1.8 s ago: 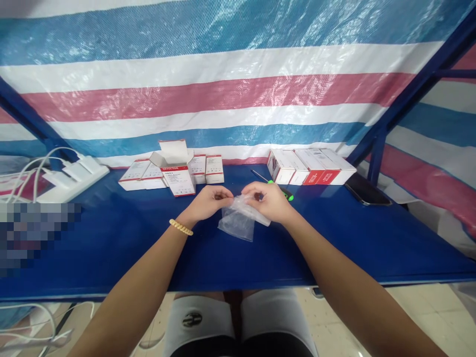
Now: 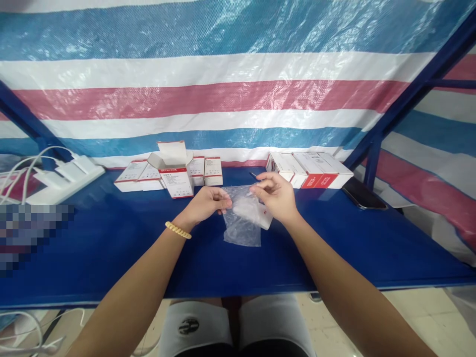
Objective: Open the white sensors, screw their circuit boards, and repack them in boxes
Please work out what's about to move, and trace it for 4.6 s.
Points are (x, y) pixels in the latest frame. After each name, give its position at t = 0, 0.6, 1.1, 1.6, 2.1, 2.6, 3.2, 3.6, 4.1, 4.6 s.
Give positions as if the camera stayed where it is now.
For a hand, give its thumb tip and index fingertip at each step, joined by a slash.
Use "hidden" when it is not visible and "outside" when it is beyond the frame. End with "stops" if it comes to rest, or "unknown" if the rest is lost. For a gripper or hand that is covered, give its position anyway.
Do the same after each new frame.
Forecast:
clear plastic bag: (242, 215) (224, 190) (221, 198) (220, 207) (230, 202) (217, 189) (222, 171) (228, 180) (239, 183) (239, 192)
white sensor: (253, 213) (253, 213) (251, 212) (261, 202) (263, 220) (255, 209) (242, 197) (237, 196) stops
left hand: (235, 203)/(229, 204) (219, 183)/(214, 184) (208, 208)/(215, 190) (211, 210)/(209, 210) (232, 208)/(224, 212) (240, 210)/(232, 217) (237, 187)/(236, 191) (242, 204)/(237, 193) (243, 202)/(235, 186) (238, 204)/(236, 185)
right hand: (250, 186)/(258, 178) (249, 190)/(253, 182) (246, 220)/(247, 200) (255, 207)/(253, 190) (251, 225)/(248, 196) (244, 213)/(246, 199) (231, 209)/(243, 187) (244, 198)/(243, 174) (239, 209)/(236, 201) (238, 215)/(234, 204)

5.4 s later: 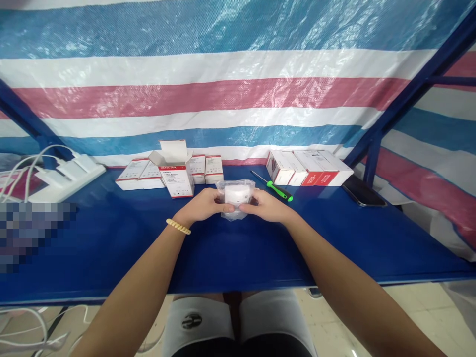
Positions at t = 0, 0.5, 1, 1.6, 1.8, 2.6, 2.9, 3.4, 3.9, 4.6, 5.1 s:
clear plastic bag: (236, 198) (237, 198) (235, 197) (226, 185) (227, 189) (237, 191) (236, 190) (235, 190) (233, 193) (242, 197) (255, 184)
white sensor: (237, 196) (238, 197) (235, 198) (223, 180) (224, 184) (237, 192) (236, 190) (235, 190) (232, 193) (241, 197) (257, 183)
left hand: (236, 209)/(235, 206) (241, 217)/(242, 195) (237, 221)/(241, 197) (229, 185)/(230, 182) (230, 188)/(232, 188) (235, 205)/(233, 182) (234, 191)/(234, 193) (226, 180)/(218, 191) (229, 187)/(226, 194) (236, 192)/(215, 199) (189, 168)/(150, 162)
right hand: (237, 208)/(233, 199) (238, 214)/(232, 205) (237, 212)/(234, 210) (241, 206)/(240, 173) (241, 200)/(234, 181) (247, 187)/(250, 191) (246, 187)/(246, 190) (250, 180)/(251, 197) (239, 185)/(243, 200) (231, 215)/(241, 172) (243, 193)/(261, 171)

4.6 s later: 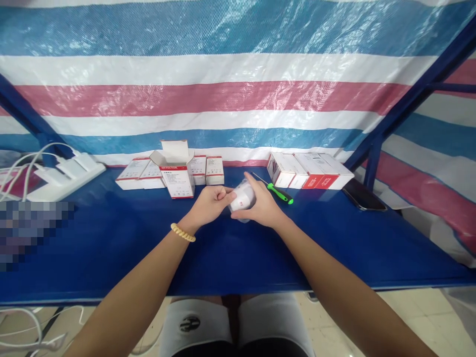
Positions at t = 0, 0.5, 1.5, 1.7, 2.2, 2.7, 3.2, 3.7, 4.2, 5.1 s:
clear plastic bag: (242, 198) (256, 186) (253, 188) (252, 186) hidden hidden hidden hidden hidden hidden
white sensor: (242, 198) (258, 185) (253, 188) (252, 187) hidden hidden hidden hidden hidden hidden
white and red detector box: (178, 178) (176, 173) (227, 197) (231, 195) (228, 186) (226, 188) (225, 186) (228, 195) (224, 181) (238, 205)
small packet of screws: hidden hidden hidden hidden hidden hidden (274, 176) (247, 193) hidden hidden
left hand: (237, 194)/(216, 200) (190, 169)/(151, 162) (224, 205)/(234, 182) (233, 204)/(233, 179) (234, 197)/(222, 168) (225, 201)/(218, 171) (225, 195)/(218, 171) (232, 200)/(236, 180) (232, 191)/(214, 170) (241, 202)/(233, 184)
right hand: (232, 217)/(242, 173) (244, 195)/(263, 172) (244, 196)/(257, 176) (248, 188)/(263, 172) (249, 188)/(242, 179) (250, 196)/(257, 197) (273, 175)/(271, 170) (243, 192)/(247, 193) (258, 184)/(245, 172) (249, 194)/(243, 182)

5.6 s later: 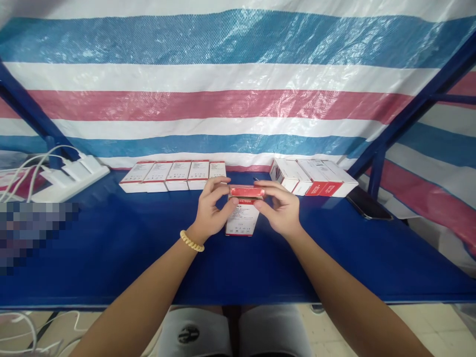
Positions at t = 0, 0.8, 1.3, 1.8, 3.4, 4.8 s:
white and red detector box: (243, 212) (242, 212) (236, 206) (257, 184) (237, 173) (237, 173)
white and red detector box: (284, 174) (284, 174) (284, 174) (284, 174) (281, 175) (235, 198)
left hand: (236, 198)/(236, 194) (234, 197)/(240, 193) (227, 192)/(231, 188) (224, 195)/(222, 184) (215, 194)/(212, 185) (223, 210)/(230, 183)
right hand: (255, 200)/(254, 193) (250, 203)/(249, 195) (241, 220)/(239, 186) (258, 191)/(275, 167) (274, 172)/(281, 170) (246, 201)/(247, 183)

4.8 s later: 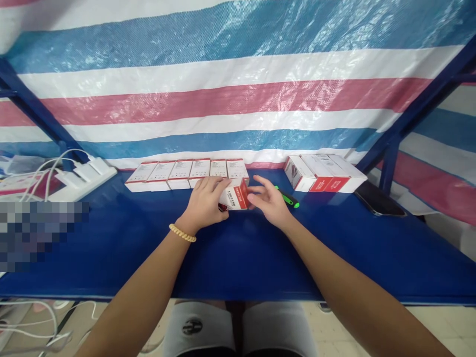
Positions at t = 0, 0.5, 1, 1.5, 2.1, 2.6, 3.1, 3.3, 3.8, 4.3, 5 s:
white and red detector box: (230, 195) (230, 200) (228, 197) (222, 193) (225, 196) (223, 194) (223, 195) (225, 200) stops
left hand: (224, 208)/(231, 181) (228, 209)/(237, 189) (229, 204)/(233, 183) (231, 202)/(224, 180) (230, 215)/(226, 180) (230, 207)/(226, 179) (228, 208)/(227, 180) (229, 212)/(231, 185) (239, 225)/(242, 186) (235, 209)/(238, 190) (238, 209)/(241, 189)
right hand: (246, 198)/(247, 180) (243, 209)/(245, 186) (245, 201)/(253, 184) (247, 202)/(258, 207) (256, 204)/(251, 205) (249, 211)/(243, 209) (241, 215)/(237, 185) (239, 222)/(242, 180) (240, 222)/(240, 192) (245, 204)/(245, 205) (241, 209)/(246, 196)

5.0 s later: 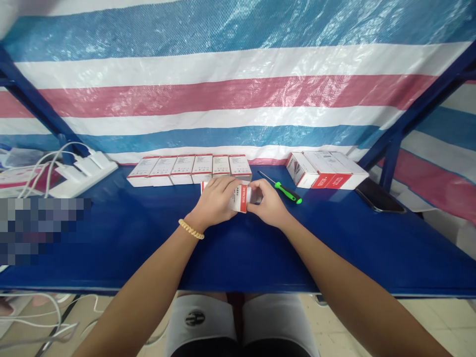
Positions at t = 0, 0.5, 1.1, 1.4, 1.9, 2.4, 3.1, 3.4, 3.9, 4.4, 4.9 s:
white and red detector box: (231, 197) (206, 193) (187, 191) stops
white sensor: (254, 195) (249, 193) (249, 183) (243, 189) (239, 197) (240, 196) (242, 196) (242, 191) (247, 193) (242, 190) (238, 192)
left hand: (240, 204)/(244, 184) (218, 205)/(223, 182) (235, 188)/(231, 183) (252, 204)/(235, 167) (237, 209)/(242, 180) (241, 210)/(241, 180) (246, 214)/(239, 196) (242, 192)/(246, 198) (248, 210)/(243, 182) (238, 204)/(236, 180) (233, 208)/(234, 183)
right hand: (243, 204)/(248, 191) (259, 200)/(257, 180) (251, 197)/(261, 180) (237, 208)/(244, 182) (246, 209)/(244, 202) (252, 197)/(255, 197) (262, 186)/(261, 189) (254, 194)/(251, 192) (257, 188)/(254, 175) (263, 182)/(264, 184) (313, 166)/(316, 168)

